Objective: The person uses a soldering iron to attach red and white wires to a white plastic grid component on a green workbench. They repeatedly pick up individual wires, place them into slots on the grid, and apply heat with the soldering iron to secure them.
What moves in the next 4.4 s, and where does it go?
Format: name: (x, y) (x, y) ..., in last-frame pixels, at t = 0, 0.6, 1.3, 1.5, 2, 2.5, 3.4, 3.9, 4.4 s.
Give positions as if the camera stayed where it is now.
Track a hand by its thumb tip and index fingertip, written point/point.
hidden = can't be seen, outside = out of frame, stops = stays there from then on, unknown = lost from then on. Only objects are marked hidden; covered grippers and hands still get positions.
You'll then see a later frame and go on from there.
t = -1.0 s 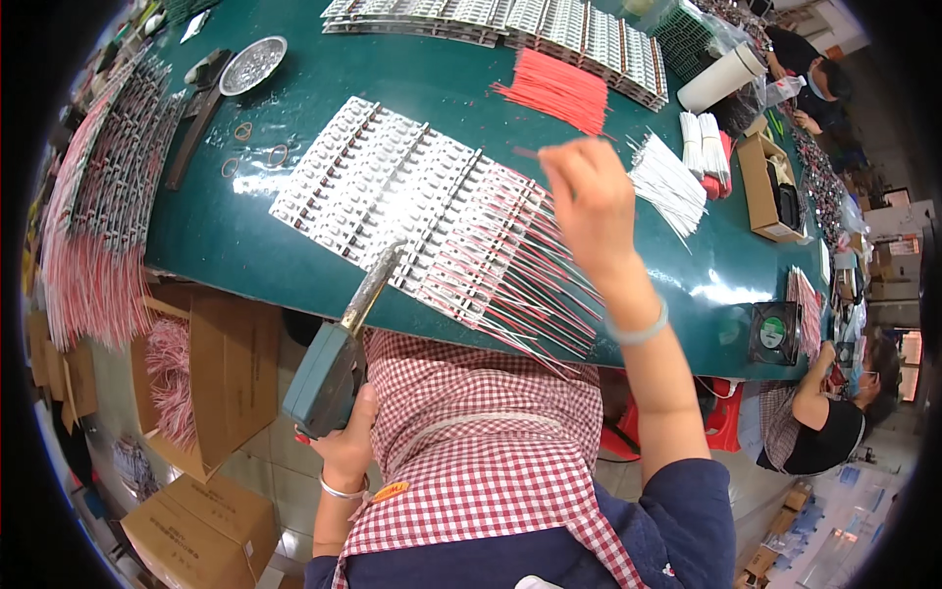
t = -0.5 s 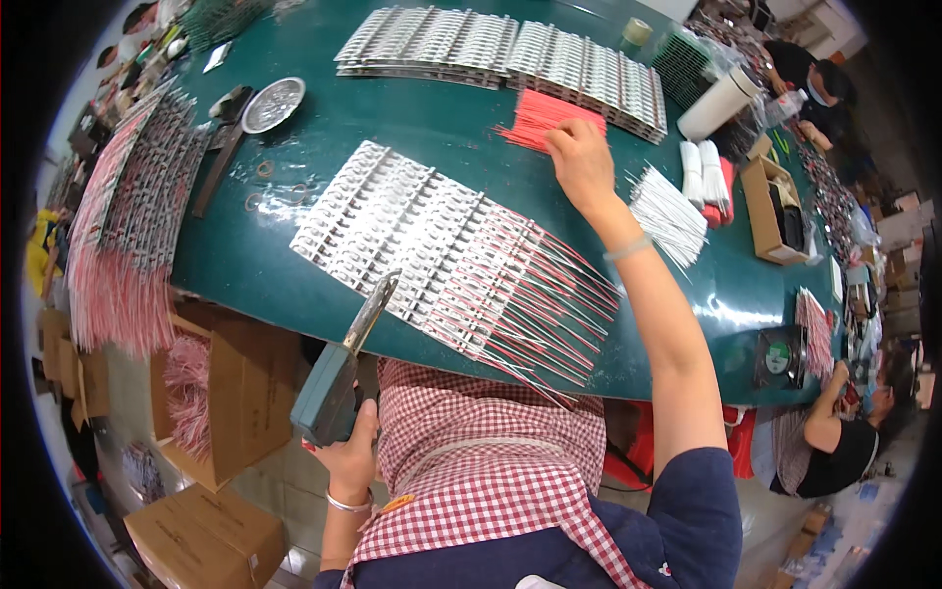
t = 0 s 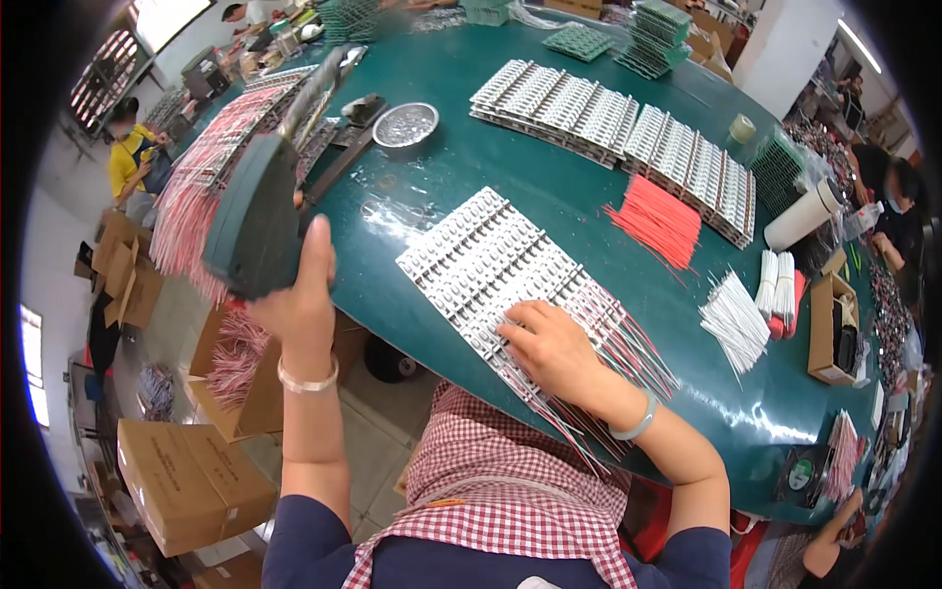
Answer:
dark teal soldering gun: (262, 199) (318, 218) (312, 283) (311, 274) (287, 273) (297, 259) (294, 243) (300, 247) (314, 273)
left hand: (329, 215)/(305, 195) (346, 229)/(346, 221) (335, 309)/(337, 294) (338, 296)/(341, 279) (317, 291)/(319, 276) (323, 276)/(326, 263) (321, 261)/(330, 249) (324, 266)/(331, 254) (333, 294)/(344, 281)
right hand: (511, 350)/(503, 331) (519, 377)/(516, 361) unknown

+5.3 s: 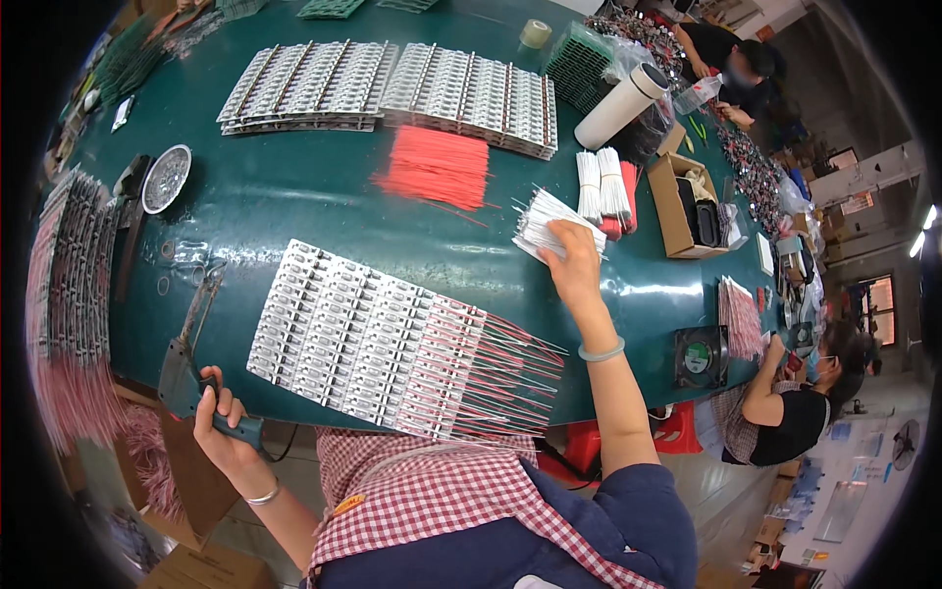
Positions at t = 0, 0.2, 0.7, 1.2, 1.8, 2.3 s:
dark teal soldering gun: (181, 375) (181, 374) (179, 376) (182, 374) (198, 377) (278, 379)
small bunch of white wires: hidden hidden hidden (555, 238) (501, 247) (446, 288)
left hand: (205, 389)/(204, 368) (207, 389)/(202, 368) (203, 392)/(201, 370) (211, 396)/(210, 371) (236, 405)/(225, 375) (320, 405)/(289, 367)
right hand: (544, 251)/(551, 226) (549, 247)/(551, 239) (558, 243)/(554, 236) (563, 246)/(552, 233) (498, 268)/(490, 261) (420, 291)/(407, 281)

